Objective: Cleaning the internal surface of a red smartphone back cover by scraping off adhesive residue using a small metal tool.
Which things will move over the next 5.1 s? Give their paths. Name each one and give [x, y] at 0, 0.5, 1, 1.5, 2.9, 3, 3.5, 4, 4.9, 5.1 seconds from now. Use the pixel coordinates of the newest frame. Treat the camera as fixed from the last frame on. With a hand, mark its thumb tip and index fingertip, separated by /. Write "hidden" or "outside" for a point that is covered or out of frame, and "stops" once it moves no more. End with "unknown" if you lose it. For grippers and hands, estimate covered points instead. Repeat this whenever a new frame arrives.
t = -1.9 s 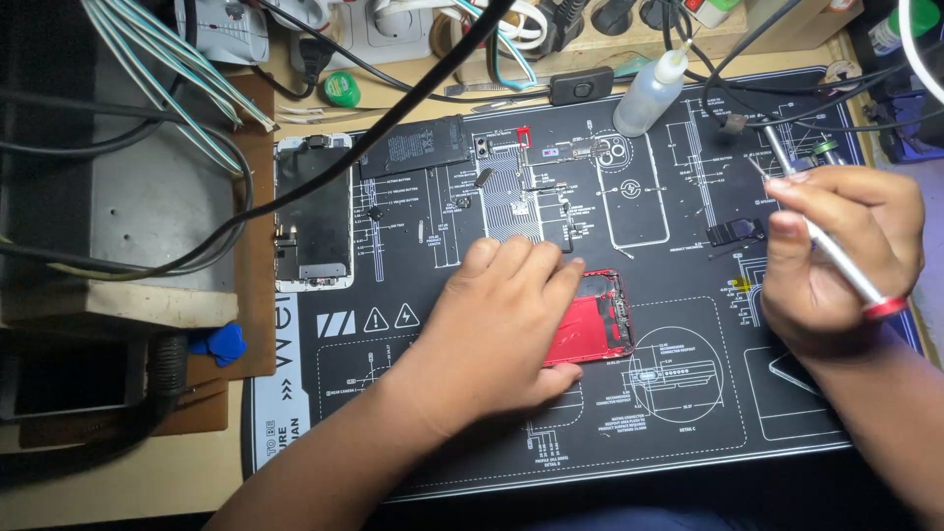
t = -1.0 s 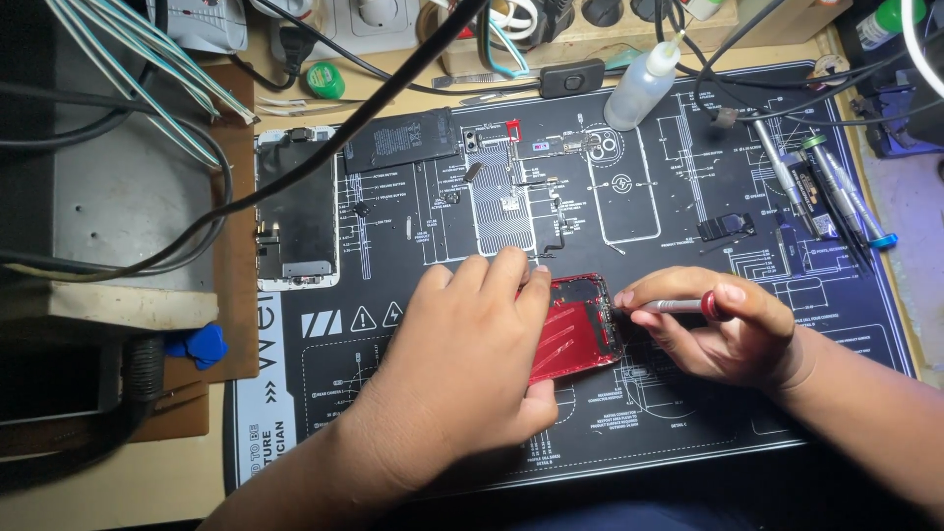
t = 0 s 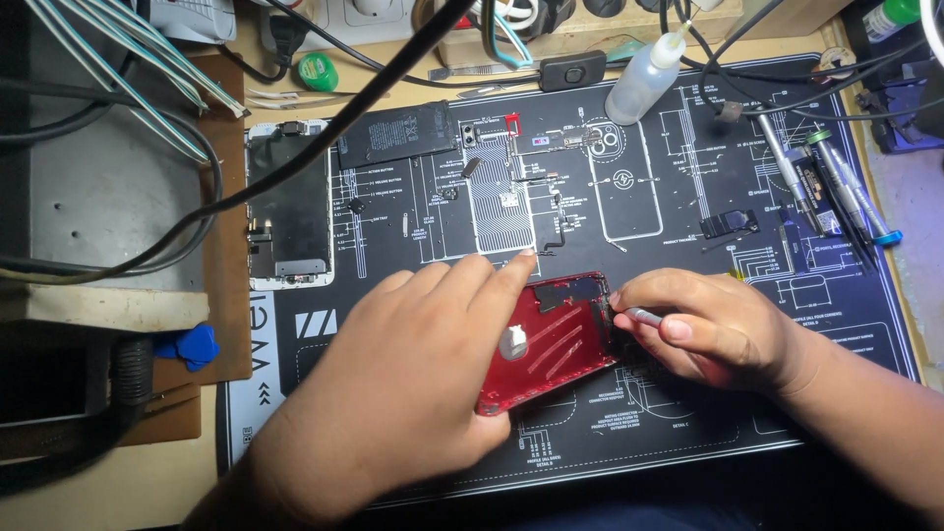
red smartphone back cover: [543, 342] [562, 339] [578, 334] stops
red-capped silver screwdriver: [646, 317] [639, 324] [637, 314] [648, 318] [681, 281] [668, 287] [665, 291] [652, 311] [656, 297] [661, 292]
black flex cable assembly: [575, 294] [582, 288] [592, 284] stops
left hand: [507, 411]/[527, 261] [566, 412]/[558, 279] [586, 407]/[582, 260] [584, 405]/[577, 261] stops
right hand: [642, 326]/[666, 322] [651, 340]/[624, 304] [643, 332]/[647, 322] [636, 336]/[668, 324] [665, 297]/[740, 258] [655, 307]/[716, 267] [648, 311]/[709, 268] [647, 326]/[679, 312] [639, 313]/[696, 281] [648, 310]/[706, 274]

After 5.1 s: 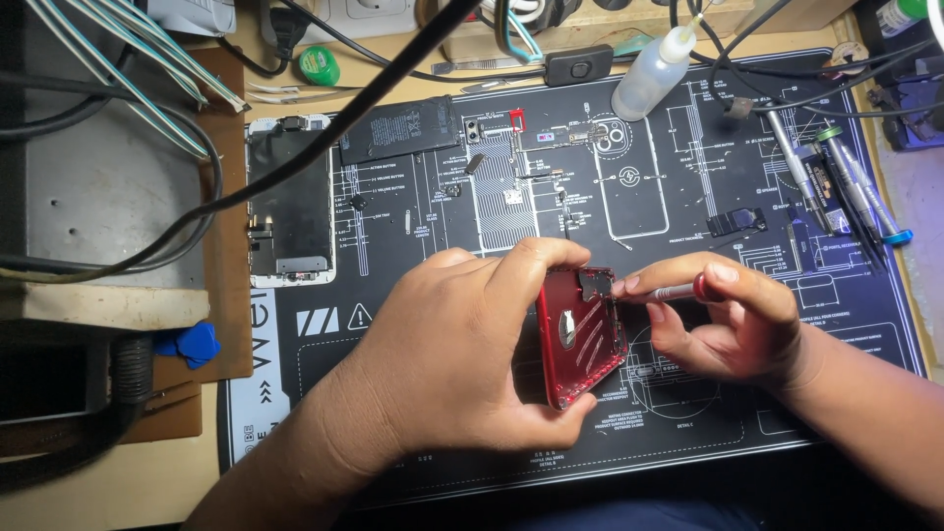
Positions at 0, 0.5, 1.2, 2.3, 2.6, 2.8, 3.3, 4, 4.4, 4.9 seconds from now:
red-capped silver screwdriver: [668, 292] [676, 283] [670, 316] [645, 341] [649, 344] [652, 336] [659, 323] [673, 308] [661, 334] [658, 330]
right hand: [655, 310]/[716, 274] [656, 306]/[721, 258] [650, 333]/[713, 302] [663, 380]/[659, 356] [636, 365]/[666, 360] [671, 374]/[678, 345] [663, 337]/[693, 313] [664, 323]/[718, 281] [663, 355]/[682, 340] [651, 344]/[682, 335]

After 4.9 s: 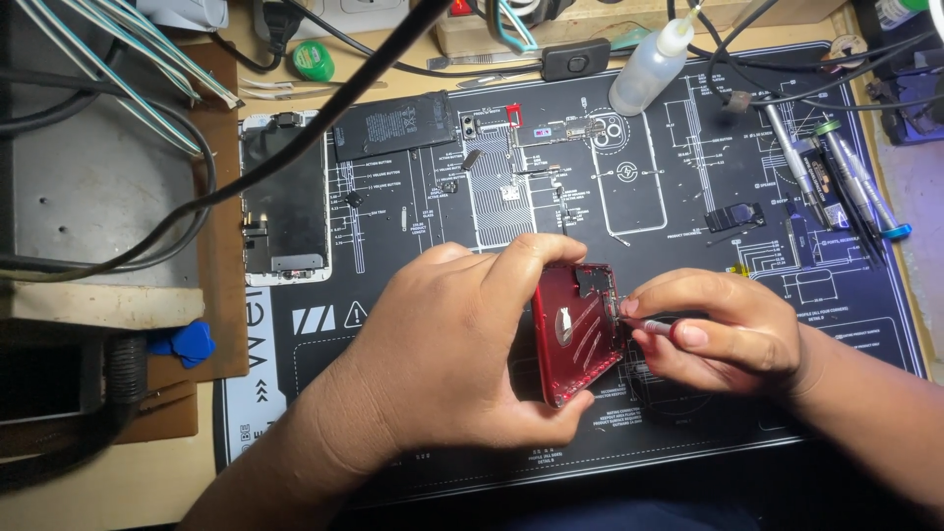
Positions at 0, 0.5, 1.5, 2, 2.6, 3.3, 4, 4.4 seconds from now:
red-capped silver screwdriver: [656, 326] [665, 308] [844, 135] [835, 133] [802, 165] [811, 163] [841, 250] [698, 260]
right hand: [649, 340]/[680, 331] [654, 327]/[703, 286] [808, 131]/[831, 127] [796, 132]/[818, 128] [764, 157]/[749, 161] [772, 154]/[750, 157] [758, 221]/[789, 184] [657, 291]/[752, 226]

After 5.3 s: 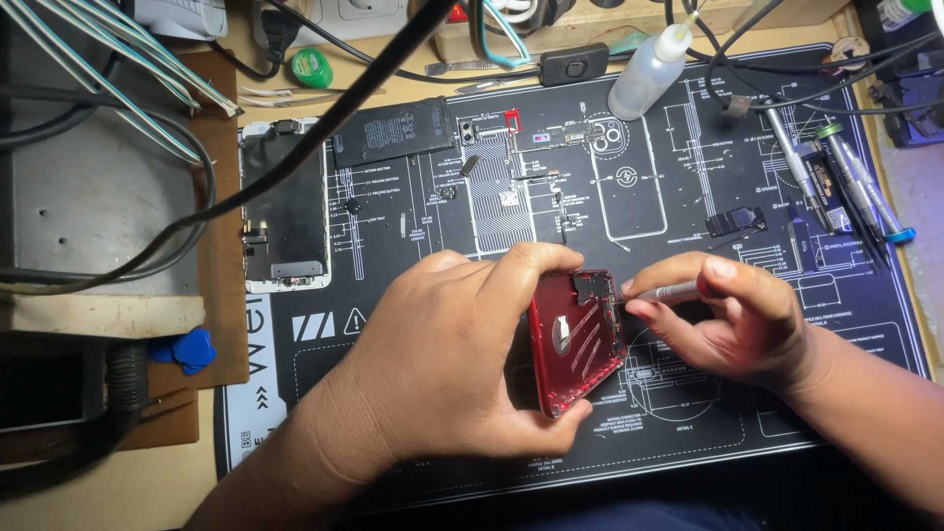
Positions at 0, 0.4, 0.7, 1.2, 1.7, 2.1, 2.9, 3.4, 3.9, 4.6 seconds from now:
red smartphone back cover: [575, 341] [576, 340] [577, 341] [576, 338] [575, 340] [574, 343] [576, 346] [575, 342] [574, 336] [549, 329]
red-capped silver screwdriver: [671, 292] [666, 309] [678, 295] [712, 254] [862, 129] [832, 143] [822, 166] outside outside [910, 196]
blue-capped silver screwdriver: [870, 195] [870, 195] [870, 195] [870, 195] [870, 195] [870, 195] [870, 195] [870, 195] [870, 195] [885, 169]
left hand: [583, 413]/[570, 261] [583, 413]/[572, 260] [583, 416]/[573, 260] [582, 412]/[571, 260] [581, 413]/[572, 264] [579, 417]/[570, 263] [579, 420]/[573, 266] [579, 420]/[570, 265] [569, 413]/[557, 268] [519, 399]/[501, 276]
right hand: [642, 313]/[710, 269] [635, 329]/[699, 297] [651, 309]/[712, 267] [685, 276]/[768, 209] [802, 118]/[828, 123] [775, 129]/[771, 134] [772, 144]/[753, 143] [819, 149]/[841, 157] [899, 230]/[882, 210] [856, 189]/[858, 173]

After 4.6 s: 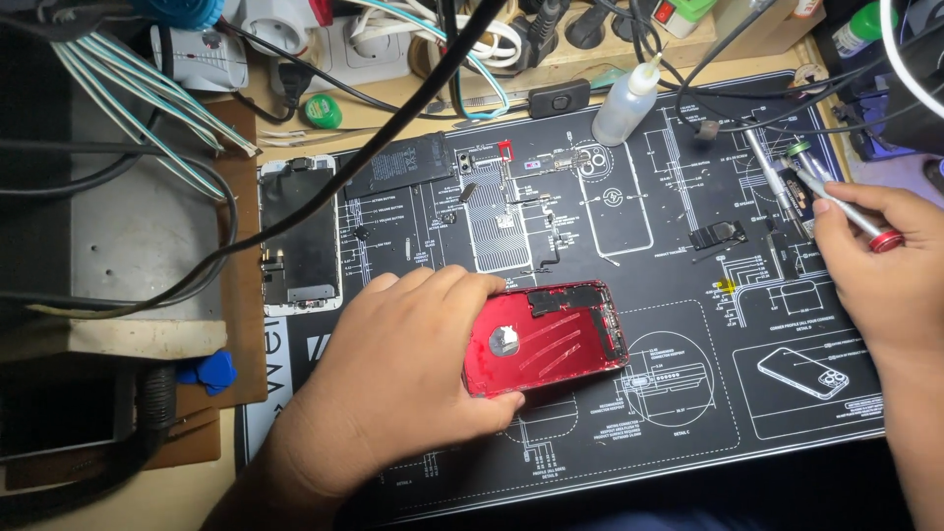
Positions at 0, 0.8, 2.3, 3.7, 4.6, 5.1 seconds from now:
red smartphone back cover: [543, 339] [552, 337] [573, 392] [554, 391] stops
red-capped silver screwdriver: [844, 208] [807, 194] stops
black flex cable assembly: [572, 301] [578, 299] [544, 324] [528, 318] [541, 315] [538, 314]
blue-capped silver screwdriver: [838, 195] [838, 171] [848, 182] stops
left hand: [518, 405]/[498, 292] [523, 399]/[498, 307] [535, 394]/[479, 359] [504, 376]/[494, 389] [522, 347]/[496, 346] [518, 327]/[494, 329]
right hand: [825, 202]/[826, 187] [839, 194]/[844, 180] [598, 315]/[542, 293] [576, 323]/[549, 303] [568, 345]/[551, 303] [562, 335]/[547, 297]

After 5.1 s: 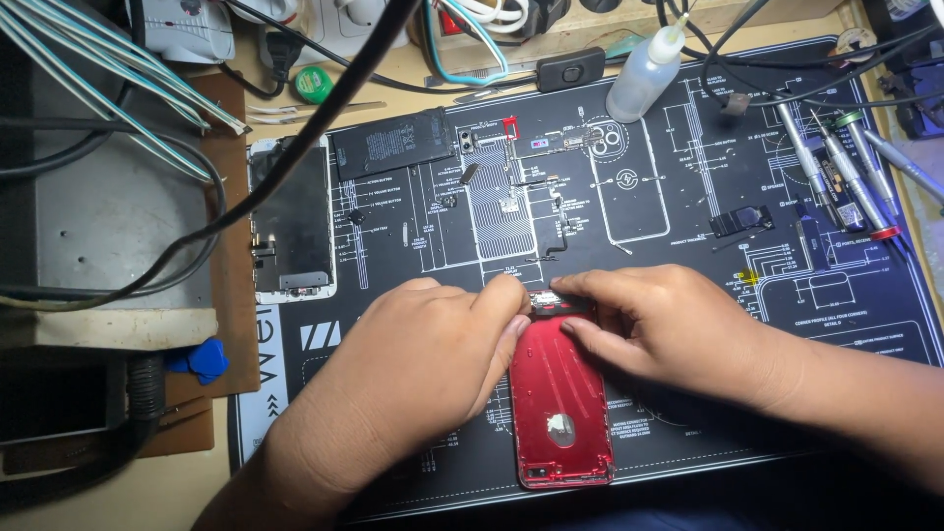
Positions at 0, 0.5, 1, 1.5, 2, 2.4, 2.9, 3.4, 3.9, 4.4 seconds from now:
black flex cable assembly: [543, 308] [539, 311] [546, 307] [551, 305] [552, 306] [557, 304] [584, 316] [593, 351] [714, 141] [735, 94]
left hand: [521, 323]/[495, 324] [531, 418]/[519, 311] [498, 323]/[499, 337] [497, 321]/[498, 331] [508, 321]/[495, 338] [534, 318]/[501, 328] [553, 342]/[568, 328] [560, 363]/[599, 334] [551, 310]/[546, 279] [551, 312]/[545, 280]
right hand: [569, 330]/[554, 289] [574, 321]/[559, 286] [576, 328]/[562, 296] [608, 335]/[575, 293] [608, 325]/[583, 300] [613, 308]/[586, 293] [617, 355]/[607, 307] [617, 327]/[595, 321] [750, 114]/[729, 110] [788, 78]/[760, 73]

